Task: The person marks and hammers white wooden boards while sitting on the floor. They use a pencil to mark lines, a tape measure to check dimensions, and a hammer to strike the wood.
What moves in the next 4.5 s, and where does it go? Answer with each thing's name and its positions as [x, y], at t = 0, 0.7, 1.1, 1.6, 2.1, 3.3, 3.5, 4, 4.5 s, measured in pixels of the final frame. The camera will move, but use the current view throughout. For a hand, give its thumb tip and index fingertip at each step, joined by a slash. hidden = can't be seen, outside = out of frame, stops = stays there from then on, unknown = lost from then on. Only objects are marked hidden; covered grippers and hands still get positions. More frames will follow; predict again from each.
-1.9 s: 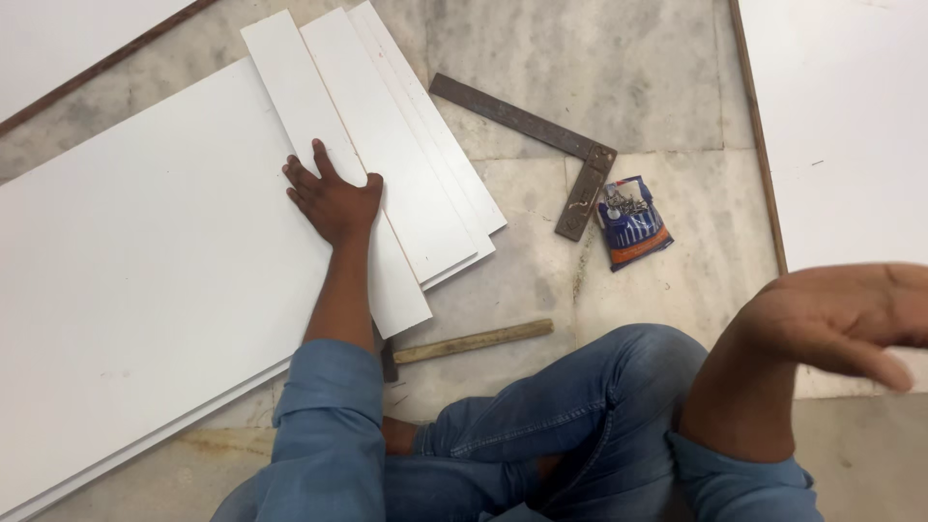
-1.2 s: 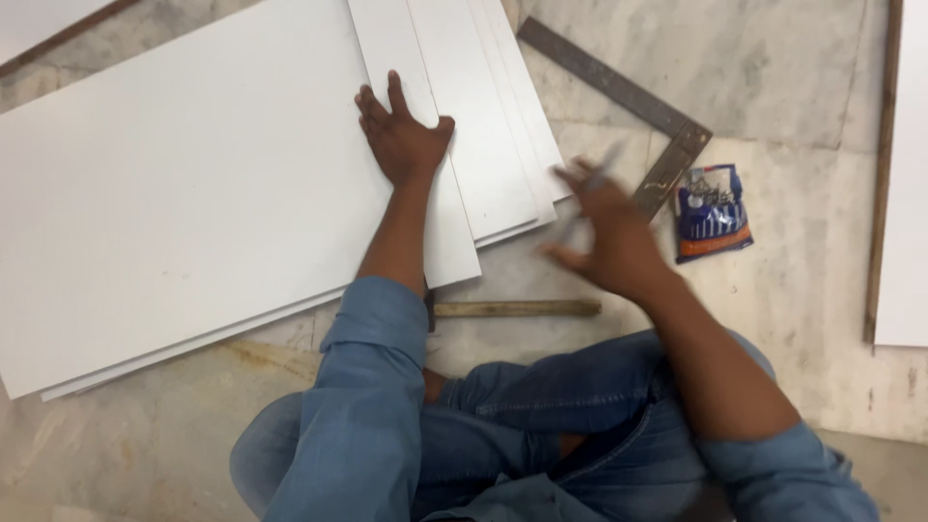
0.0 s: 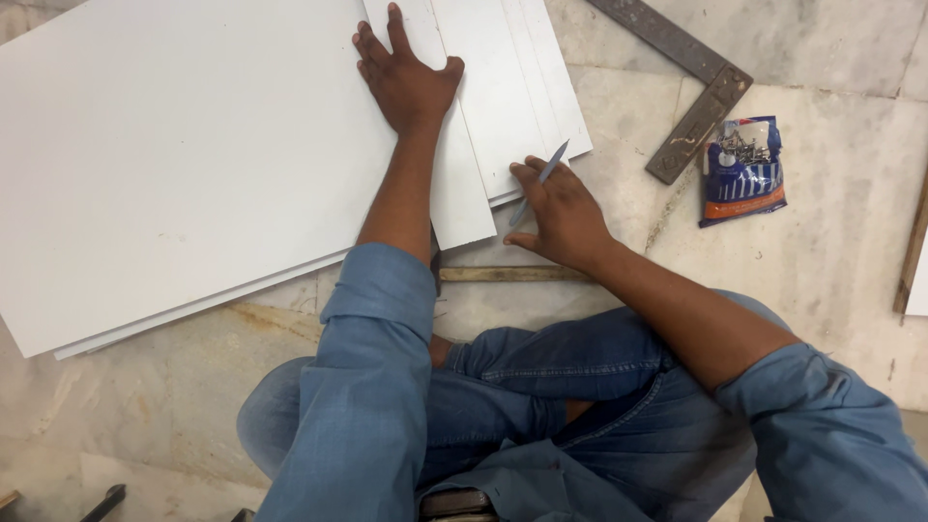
narrow white wooden strip: [432, 80] [440, 90] stops
left hand: [452, 62]/[388, 7] [454, 61]/[394, 14] [453, 64]/[395, 18] [455, 67]/[396, 16] [455, 67]/[399, 16] [451, 63]/[395, 20] stops
right hand: [510, 243]/[517, 167] [504, 236]/[502, 187] stops

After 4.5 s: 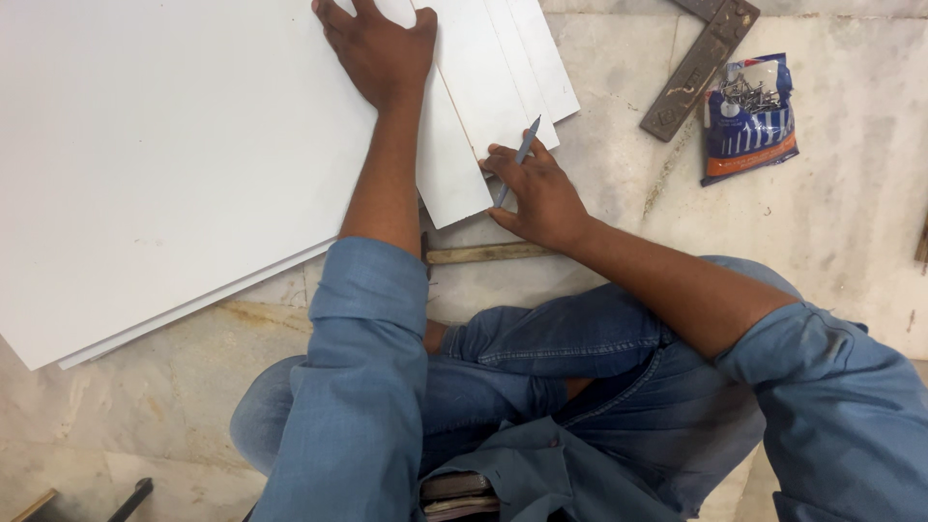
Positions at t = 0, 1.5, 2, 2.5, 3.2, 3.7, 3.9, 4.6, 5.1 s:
narrow white wooden strip: [410, 61] [407, 59] [407, 58] [416, 76] [410, 73] [409, 70] [410, 70] [384, 76] [379, 90]
blue-grey pencil: [519, 160] hidden hidden [456, 18] [476, 51] [489, 72] [493, 80] [488, 181] [498, 174]
left hand: [421, 15]/outside [393, 26]/outside [396, 34]/outside [393, 29]/[365, 1] [392, 31]/outside [389, 27]/outside [386, 26]/outside [392, 21]/outside [394, 57]/[339, 12]

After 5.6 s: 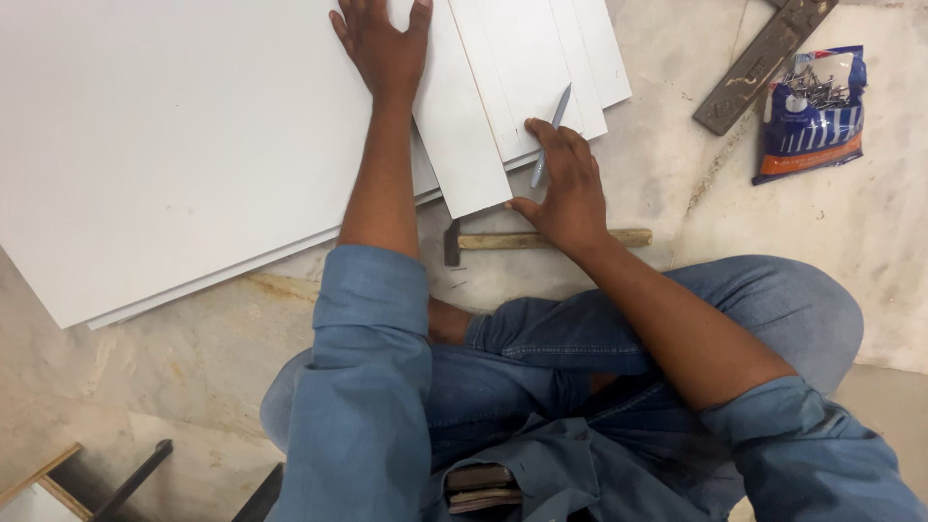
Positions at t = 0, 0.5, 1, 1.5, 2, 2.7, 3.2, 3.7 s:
left hand: [424, 1]/outside outside outside [455, 8]/outside [452, 3]/outside [452, 2]/outside outside outside

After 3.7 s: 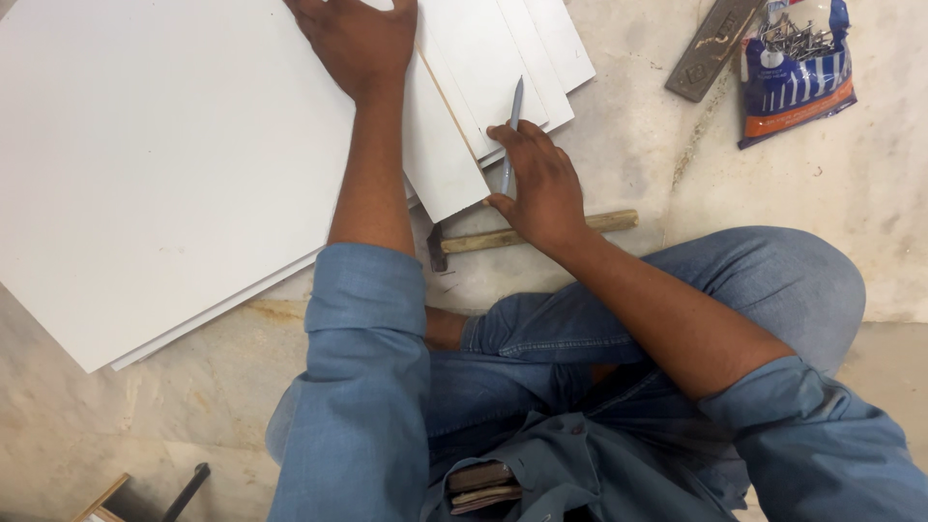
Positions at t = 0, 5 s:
narrow white wooden strip: [394, 65] [383, 45]
blue-grey pencil: [512, 133] [489, 96]
right hand: [490, 202]/[494, 130] [486, 111]/[468, 92]

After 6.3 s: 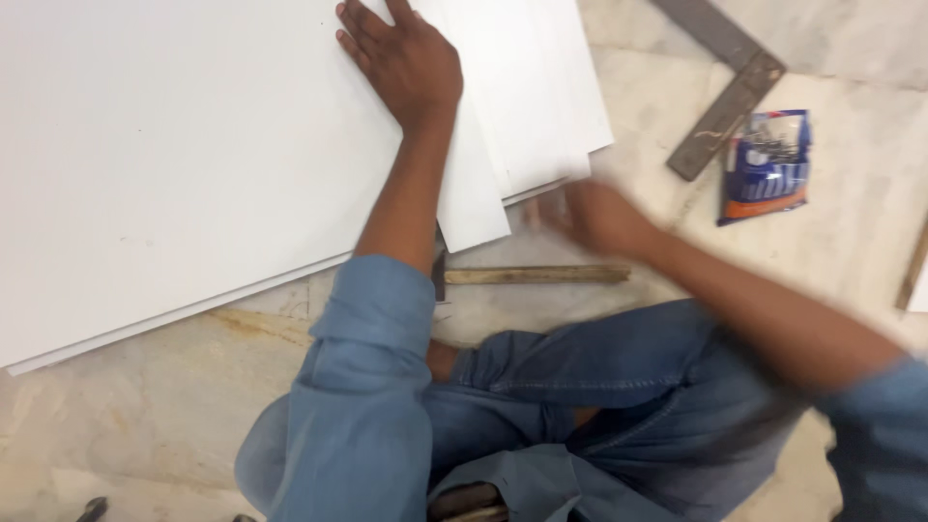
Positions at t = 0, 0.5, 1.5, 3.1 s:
narrow white wooden strip: [434, 84] [324, 122] [217, 243] [217, 243]
blue-grey pencil: hidden [698, 238] [593, 244] [571, 252]
wooden-handled hammer: [528, 274] [528, 274] [528, 274] [649, 193]
left hand: [413, 20]/outside [366, 89]/[291, 43] [469, 286]/[472, 281] [517, 123]/[518, 124]
right hand: [540, 217]/[560, 217] [689, 236]/[679, 221] [617, 238]/[609, 232] [645, 262]/[655, 216]

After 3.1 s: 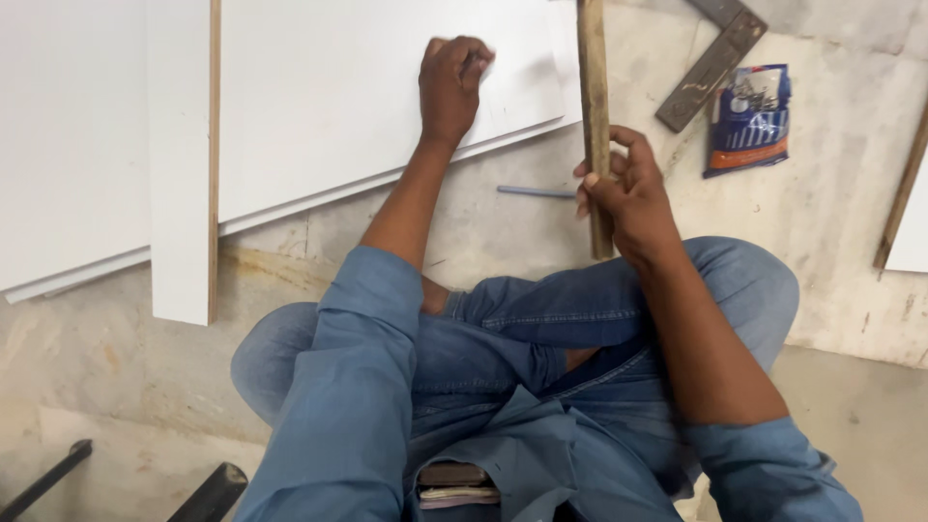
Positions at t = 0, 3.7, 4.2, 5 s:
wooden-handled hammer: [594, 109] [526, 128] [535, 116] [554, 127]
right hand: [591, 175]/[601, 135] [561, 207]/[558, 149] [561, 200]/[558, 143] [576, 205]/[578, 149]

